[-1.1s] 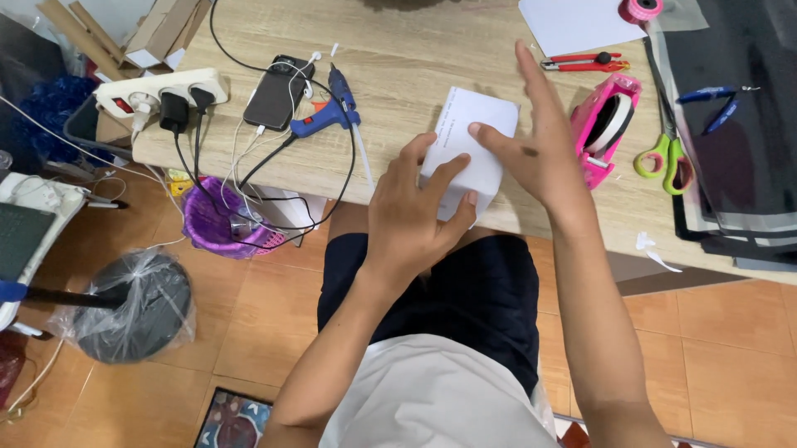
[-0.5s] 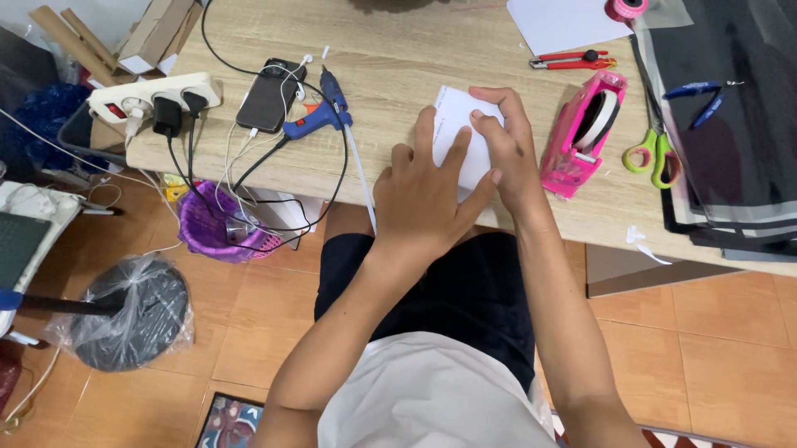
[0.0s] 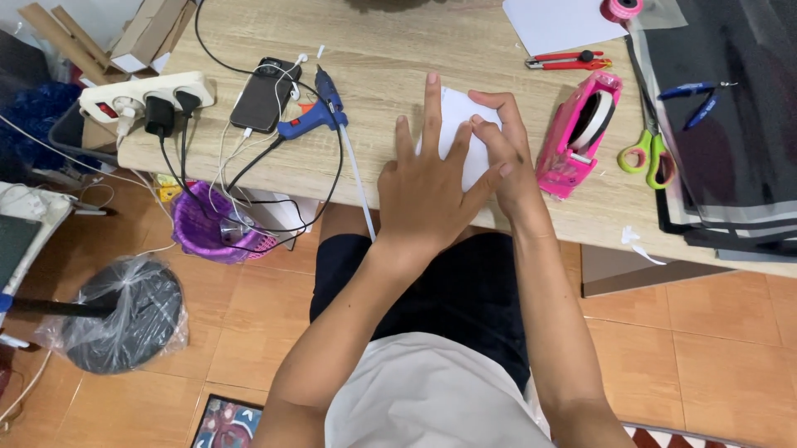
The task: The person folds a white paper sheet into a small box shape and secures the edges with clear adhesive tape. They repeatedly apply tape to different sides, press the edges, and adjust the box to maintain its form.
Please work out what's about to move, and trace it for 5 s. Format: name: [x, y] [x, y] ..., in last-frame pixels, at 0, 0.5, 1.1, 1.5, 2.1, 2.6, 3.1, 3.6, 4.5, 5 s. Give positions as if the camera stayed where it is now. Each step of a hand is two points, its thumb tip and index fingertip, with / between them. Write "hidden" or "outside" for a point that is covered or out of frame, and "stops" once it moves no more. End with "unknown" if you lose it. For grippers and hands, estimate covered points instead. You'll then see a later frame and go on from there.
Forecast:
white folded paper box: [463, 143] [456, 153] [473, 128] [477, 113] [495, 107] [495, 107] [495, 107] [482, 124] [468, 175] [458, 141]
strip of clear adhesive tape: hidden hidden hidden hidden hidden [576, 176] [495, 174] [447, 151] [443, 164] [452, 208]
left hand: [508, 170]/[468, 123] [492, 213]/[448, 163] [442, 161]/[485, 96] [466, 182]/[464, 130] [607, 147]/[583, 169] [586, 185]/[574, 210] [499, 183]/[489, 176] [476, 185]/[445, 143] [431, 215]/[439, 159] [426, 232]/[452, 210]
right hand: [477, 122]/[472, 106] [475, 121]/[468, 104] [488, 156]/[532, 121] [539, 181]/[548, 157] [587, 177]/[593, 165] [585, 174]/[592, 168] [593, 179]/[619, 163] [498, 174]/[539, 127] [470, 171]/[499, 151] [507, 151]/[487, 140]

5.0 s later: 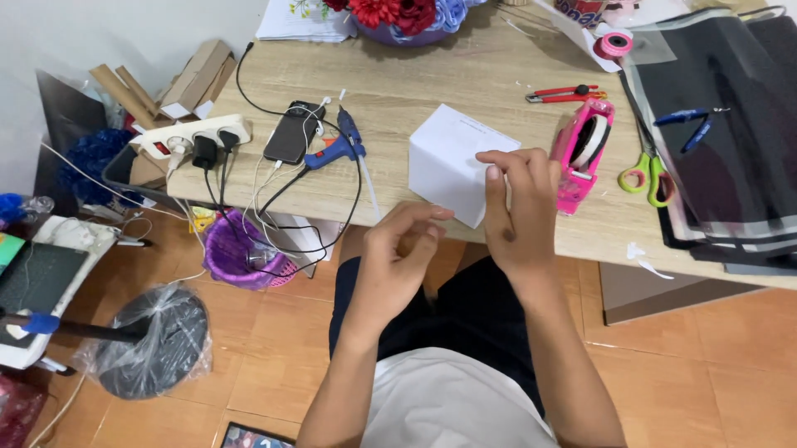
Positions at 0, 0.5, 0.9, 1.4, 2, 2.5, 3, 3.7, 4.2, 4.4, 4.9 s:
strip of clear adhesive tape: [452, 215] [476, 222] [469, 258] [490, 255] [553, 128] [491, 153] [485, 181] [494, 159] [481, 135] stops
left hand: [430, 237]/[452, 217] [456, 260]/[481, 234] [457, 293]/[467, 263] [484, 299]/[493, 278] [478, 170]/[473, 212] [474, 183]/[487, 147] [479, 189]/[472, 183] [477, 181]/[474, 175] [472, 150]/[475, 138] [471, 145]/[472, 132] [470, 142]/[486, 143]
right hand: [497, 167]/[481, 159] [485, 223]/[457, 211] [476, 267]/[468, 230] [491, 250]/[488, 215] [556, 121]/[606, 109] [504, 162]/[511, 118] [496, 172]/[498, 131] [508, 140]/[532, 108] [488, 124]/[495, 99] [496, 124]/[497, 102] [494, 130]/[487, 111]

